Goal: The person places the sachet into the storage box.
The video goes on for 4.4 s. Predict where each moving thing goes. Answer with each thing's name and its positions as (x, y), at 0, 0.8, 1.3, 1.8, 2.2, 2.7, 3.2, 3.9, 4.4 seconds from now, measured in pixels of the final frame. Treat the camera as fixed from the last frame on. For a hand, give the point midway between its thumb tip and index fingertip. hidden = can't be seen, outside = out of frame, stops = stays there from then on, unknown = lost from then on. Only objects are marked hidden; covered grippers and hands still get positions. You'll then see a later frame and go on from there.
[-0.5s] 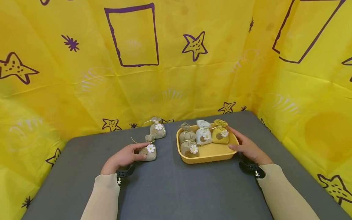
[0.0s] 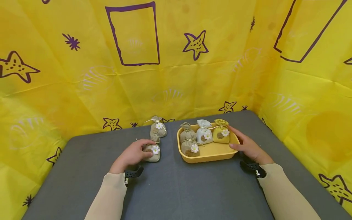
gray-beige sachet with white flower: (152, 153) (151, 144) (167, 137) (200, 136) (211, 143) (213, 145) (208, 146) stops
left hand: (152, 151) (148, 143) (164, 136) (195, 135) (211, 140) (213, 143) (206, 142) (199, 140) (150, 140)

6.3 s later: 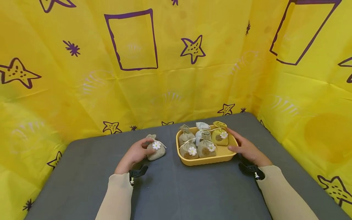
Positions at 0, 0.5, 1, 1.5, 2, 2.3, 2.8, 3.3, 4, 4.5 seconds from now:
gray-beige sachet with white flower: (155, 150) (159, 151) (162, 153) (161, 154) (157, 139) (163, 133) (202, 133) (223, 141) (224, 144) (223, 145)
left hand: (152, 148) (158, 148) (159, 152) (157, 152) (152, 138) (158, 133) (200, 133) (222, 139) (224, 143) (201, 151)

